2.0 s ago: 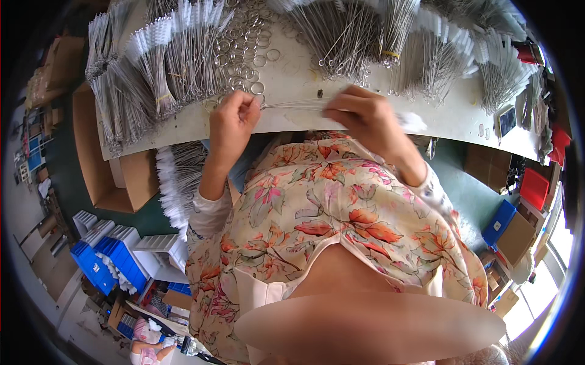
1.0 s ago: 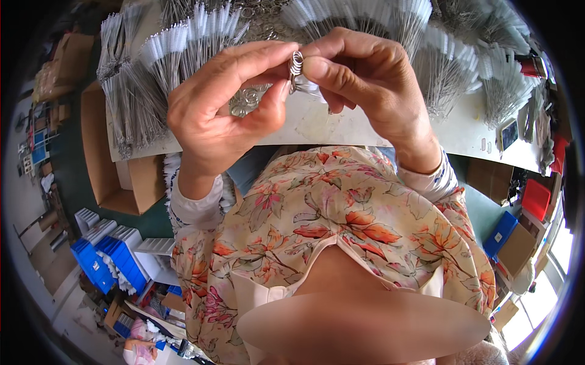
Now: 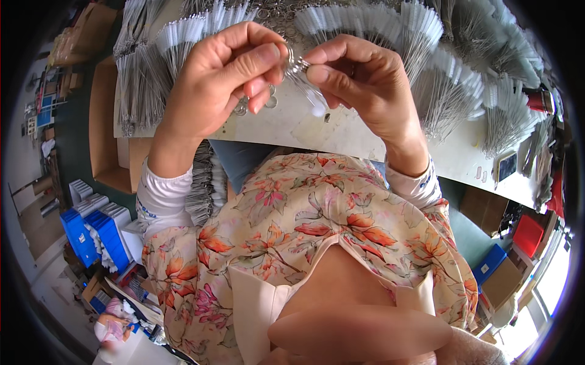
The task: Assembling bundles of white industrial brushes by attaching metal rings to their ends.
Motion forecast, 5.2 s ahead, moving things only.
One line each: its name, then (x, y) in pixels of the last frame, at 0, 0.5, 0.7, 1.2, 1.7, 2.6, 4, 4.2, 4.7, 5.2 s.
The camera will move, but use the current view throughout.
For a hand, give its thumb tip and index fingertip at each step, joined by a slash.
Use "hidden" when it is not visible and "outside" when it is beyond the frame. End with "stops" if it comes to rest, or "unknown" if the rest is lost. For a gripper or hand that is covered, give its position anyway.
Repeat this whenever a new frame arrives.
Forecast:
bunch of white wire brushes: (308, 87) (226, 100) (156, 151) hidden hidden hidden hidden hidden hidden hidden
metal ring: (287, 57) (234, 67) (141, 118) hidden hidden hidden hidden hidden hidden hidden
bunch of white wire brushes: hidden hidden hidden hidden hidden hidden hidden hidden (86, 50) (89, 98)
left hand: (271, 48)/(289, 41) (204, 59)/(227, 51) (125, 120)/(143, 112) (222, 154)/(221, 153) (210, 152)/(212, 153) (156, 6)/(155, 8) unknown
right hand: (311, 77)/(304, 69) (249, 89)/(245, 77) (250, 109)/(246, 101) (272, 137)/(271, 135) (271, 134)/(269, 131) outside outside outside outside (494, 24)/(499, 27)

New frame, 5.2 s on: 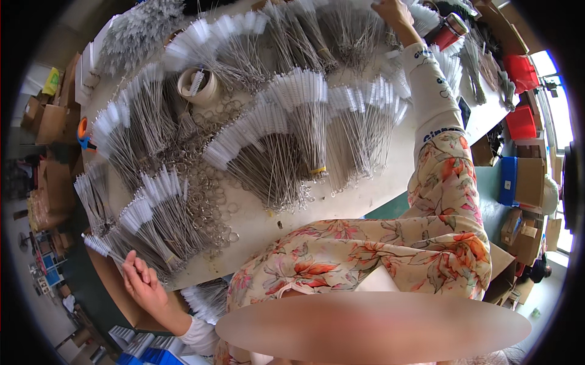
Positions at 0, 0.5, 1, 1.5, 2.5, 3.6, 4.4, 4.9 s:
bunch of white wire brushes: (115, 255) (140, 205) (262, 230) (367, 177) (254, 226) (236, 243) hidden hidden
metal ring: hidden hidden hidden (234, 227) (247, 218) (228, 238) hidden hidden
left hand: (125, 266)/(131, 251) (162, 220)/(170, 205) (270, 199)/(266, 199) (294, 229)/(291, 218) (243, 220)/(246, 216) (227, 238)/(219, 230) (170, 193)/(172, 189) (147, 223)/(148, 229)
right hand: (377, 4)/(382, 3) outside (301, 148)/(284, 147) (359, 183)/(359, 184) (257, 229)/(254, 224) (240, 246)/(239, 240) (261, 137)/(266, 129) (262, 128)/(264, 124)

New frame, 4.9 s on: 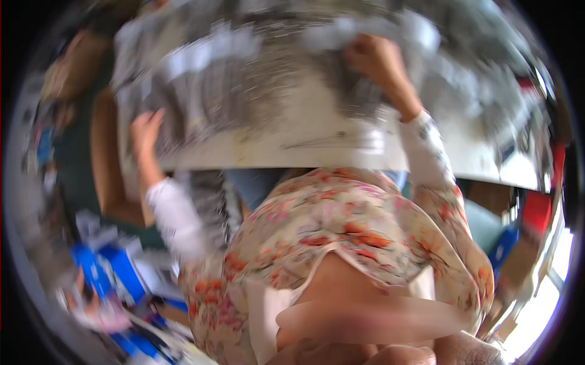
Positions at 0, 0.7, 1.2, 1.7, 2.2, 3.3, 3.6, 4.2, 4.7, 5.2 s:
bunch of white wire brushes: (338, 141) (338, 141) (338, 141) (338, 141) (338, 141) (341, 135) (345, 137) (324, 139) (311, 117) (298, 128)
metal ring: hidden hidden hidden hidden hidden hidden (279, 135) (293, 118) (294, 103) (288, 102)
few white wire brushes: hidden (115, 99) (134, 83) (153, 76) (316, 86) hidden hidden hidden hidden hidden
left hand: (161, 111)/(158, 120) (125, 104)/(126, 104) (134, 90)/(137, 84) (156, 85)/(169, 79) (345, 77)/(343, 70) (319, 141)/(309, 121) (279, 137)/(274, 136) (289, 121)/(294, 105) (284, 101)/(283, 79) (280, 92)/(282, 87)
right hand: (350, 50)/(351, 49) (455, 79)/(457, 87) (469, 73)/(465, 65) (509, 96)/(509, 96) (357, 92)/(346, 68) (370, 143)/(366, 140) (360, 143)/(358, 139) (314, 125)/(308, 129) (304, 102)/(300, 103) (308, 109)/(302, 105)

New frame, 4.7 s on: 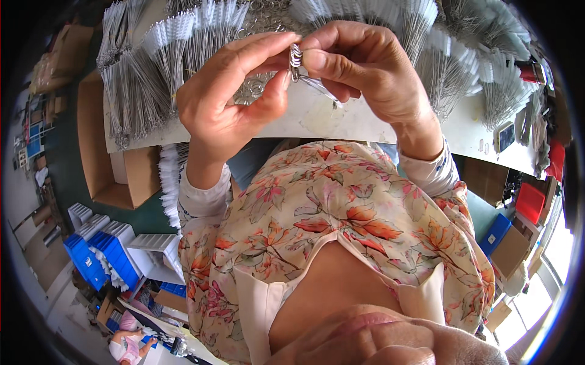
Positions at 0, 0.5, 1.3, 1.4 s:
bunch of white wire brushes: (313, 83) (295, 97) (270, 81) (263, 88)
metal ring: (293, 63) (285, 62) (283, 58) (280, 59)
left hand: (281, 62)/(281, 31) (275, 50)/(278, 44) (253, 59)/(275, 50) (248, 59)/(275, 48)
right hand: (308, 61)/(302, 64) (312, 71)/(303, 67) (297, 80)/(286, 73) (290, 82)/(280, 73)

